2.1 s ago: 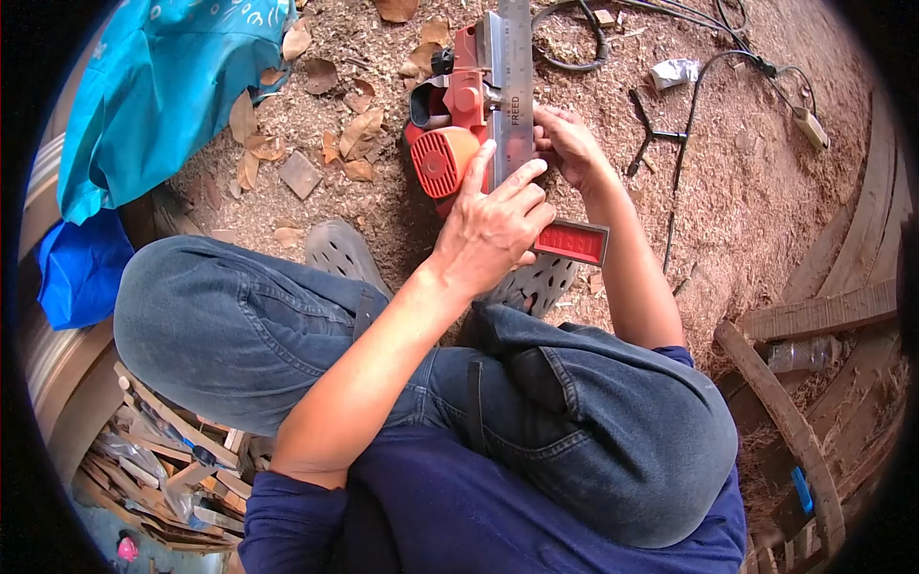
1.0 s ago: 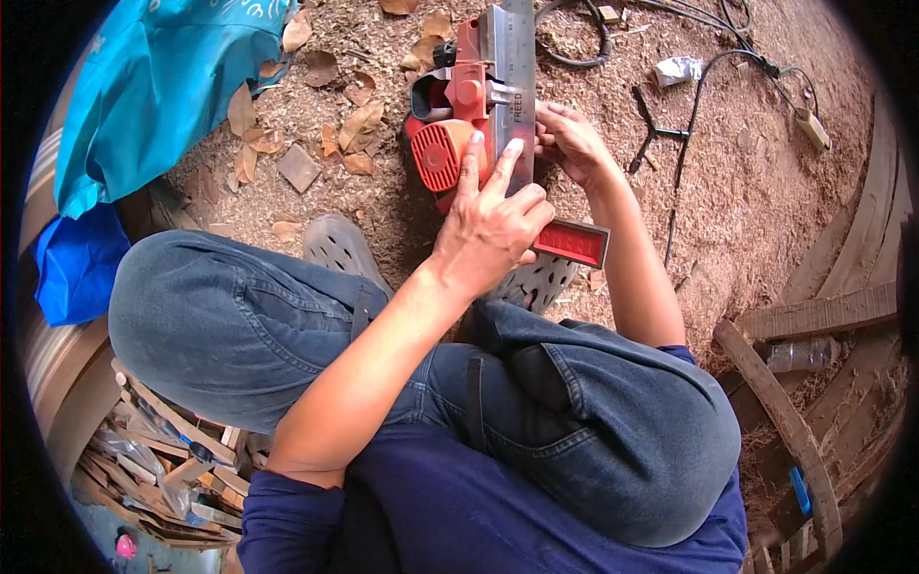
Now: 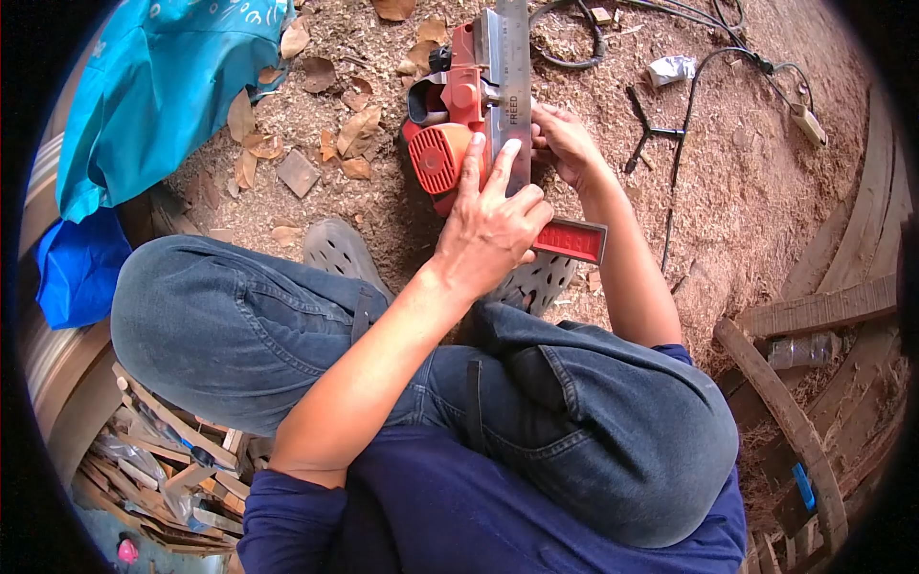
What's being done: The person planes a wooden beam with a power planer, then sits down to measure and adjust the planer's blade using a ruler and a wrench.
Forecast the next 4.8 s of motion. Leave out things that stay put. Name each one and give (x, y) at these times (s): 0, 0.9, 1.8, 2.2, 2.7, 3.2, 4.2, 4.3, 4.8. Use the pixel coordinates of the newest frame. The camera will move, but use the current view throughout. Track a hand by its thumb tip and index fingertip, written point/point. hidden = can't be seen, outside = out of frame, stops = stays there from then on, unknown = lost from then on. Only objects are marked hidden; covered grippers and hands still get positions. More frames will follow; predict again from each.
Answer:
red power planer: (467, 115) (469, 114) (469, 113) (468, 114) (467, 112) (466, 111) (522, 125) (524, 125) (487, 124)
steel try square ruler with red handle: (520, 138) (528, 135) (527, 135) (526, 136) (527, 134) (542, 125) (585, 111) stops
right hand: (526, 99)/(520, 116) (526, 106)/(516, 113) (528, 99)/(516, 111) (527, 109)/(517, 114) (528, 99)/(515, 112) (542, 138)/(531, 137) (538, 131)/(557, 113) (546, 129)/(553, 119) (507, 162)/(528, 148)

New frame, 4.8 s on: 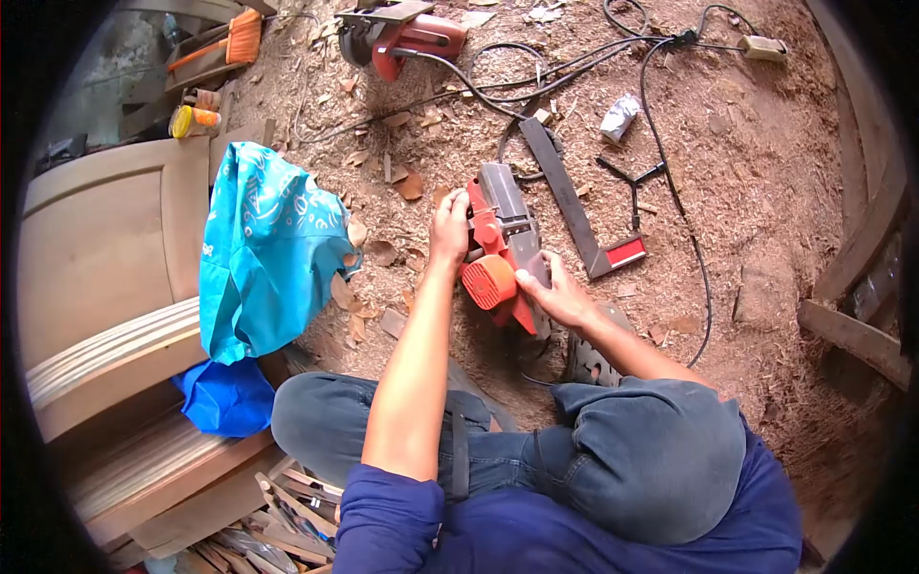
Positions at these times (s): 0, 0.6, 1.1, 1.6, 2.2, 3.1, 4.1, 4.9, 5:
red power planer: (501, 251) (515, 250) (533, 223) (496, 233) (500, 245) (527, 284) stops
left hand: (462, 193)/(465, 188) (457, 185)/(475, 191) (452, 294)/(500, 280) (555, 285)/(537, 291) (578, 342)/(567, 301) (491, 243)/(482, 235) (448, 230)/(459, 232) (438, 232)/(458, 251) (445, 233)/(463, 251)
right hand: (516, 275)/(543, 253) (568, 270)/(546, 237) (585, 254)/(534, 244) (614, 219)/(594, 214) (525, 287)/(530, 243) (558, 345)/(543, 293) (545, 343)/(528, 292) stops

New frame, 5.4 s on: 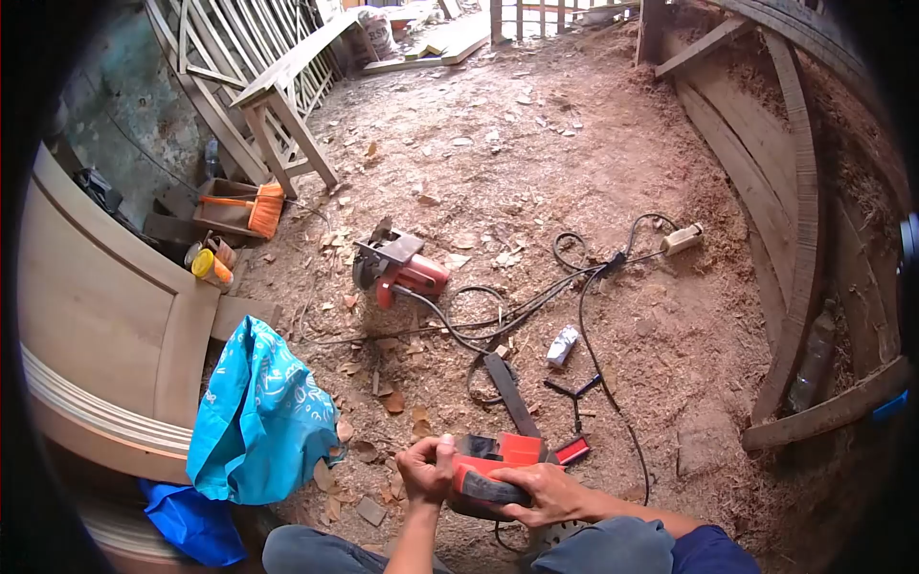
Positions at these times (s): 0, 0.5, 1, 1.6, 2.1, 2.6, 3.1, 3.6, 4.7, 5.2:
red power planer: (491, 471) (488, 469) (477, 432) (469, 457) (473, 446) (469, 458) (443, 464) (435, 464) (427, 456) (428, 457)
steel try square ruler with red handle: (517, 409) (517, 409) (517, 409) (517, 409) (523, 423) (524, 422) (522, 428) (471, 448) (447, 449) (448, 449)
left hand: (448, 440)/(454, 453) (439, 431)/(434, 427) (472, 450)/(462, 441) (459, 457)/(457, 455) (440, 462)/(445, 453) (432, 472)/(436, 477) (411, 468)/(408, 467) (375, 471)/(378, 470) (477, 523)/(477, 496) (476, 524)/(475, 496)
right hand: (501, 510)/(491, 477) (493, 504)/(485, 471) (475, 470)/(469, 433) (512, 467)/(512, 455) (550, 461)/(555, 441) (567, 466)/(553, 450) (561, 474)/(548, 458) (511, 507)/(507, 489) (475, 436)/(481, 441) (463, 436)/(462, 446)

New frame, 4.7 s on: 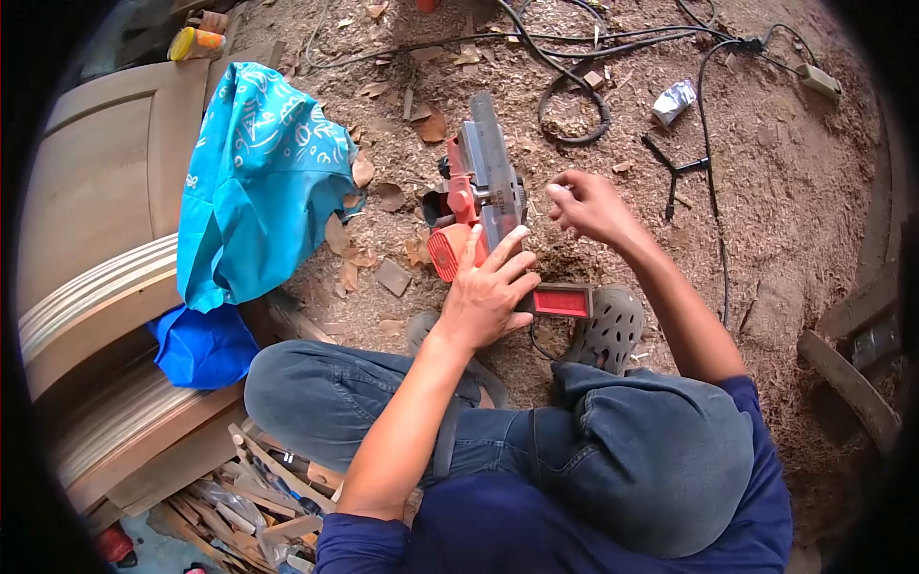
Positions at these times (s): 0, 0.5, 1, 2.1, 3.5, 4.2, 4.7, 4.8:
right hand: (546, 188)/(551, 197) (523, 185)/(520, 198) stops

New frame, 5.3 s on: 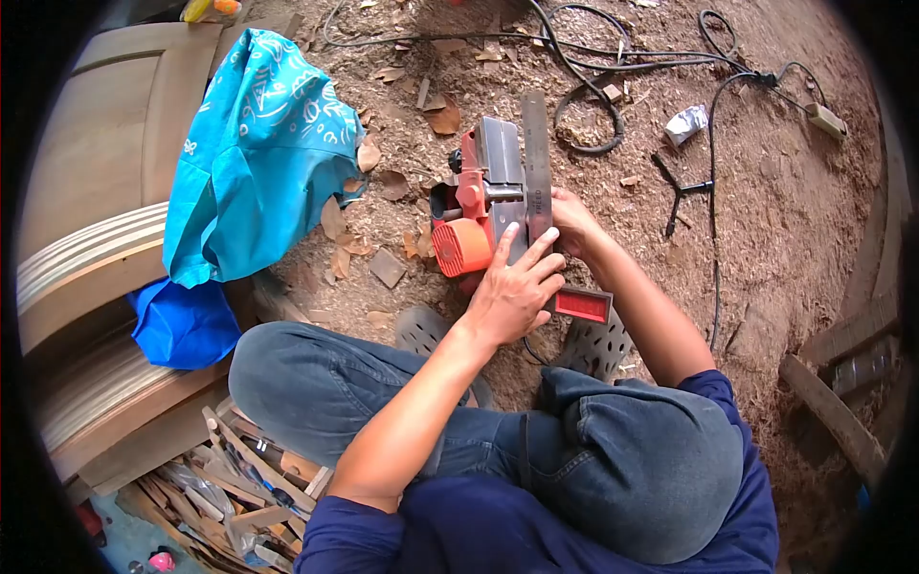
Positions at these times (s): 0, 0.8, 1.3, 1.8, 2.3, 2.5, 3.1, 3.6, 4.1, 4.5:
steel try square ruler with red handle: (538, 201) (529, 199) (523, 178) (525, 175) (540, 181) (554, 194) (532, 223) (529, 220) (530, 219) hidden
left hand: (542, 315)/(557, 280) (538, 311)/(553, 275) (551, 277)/(552, 232) (554, 281)/(558, 239) (550, 304)/(569, 263) (551, 315)/(573, 277) (528, 328)/(545, 295) stops
right hand: (526, 190)/(520, 199) (528, 189)/(523, 194) (531, 189)/(520, 198) (542, 341)/(546, 333) (526, 323)/(518, 307) (528, 313)/(525, 294) (541, 195)/(538, 211) (534, 181)/(531, 201) (533, 188)/(531, 201) (534, 194)/(530, 199)

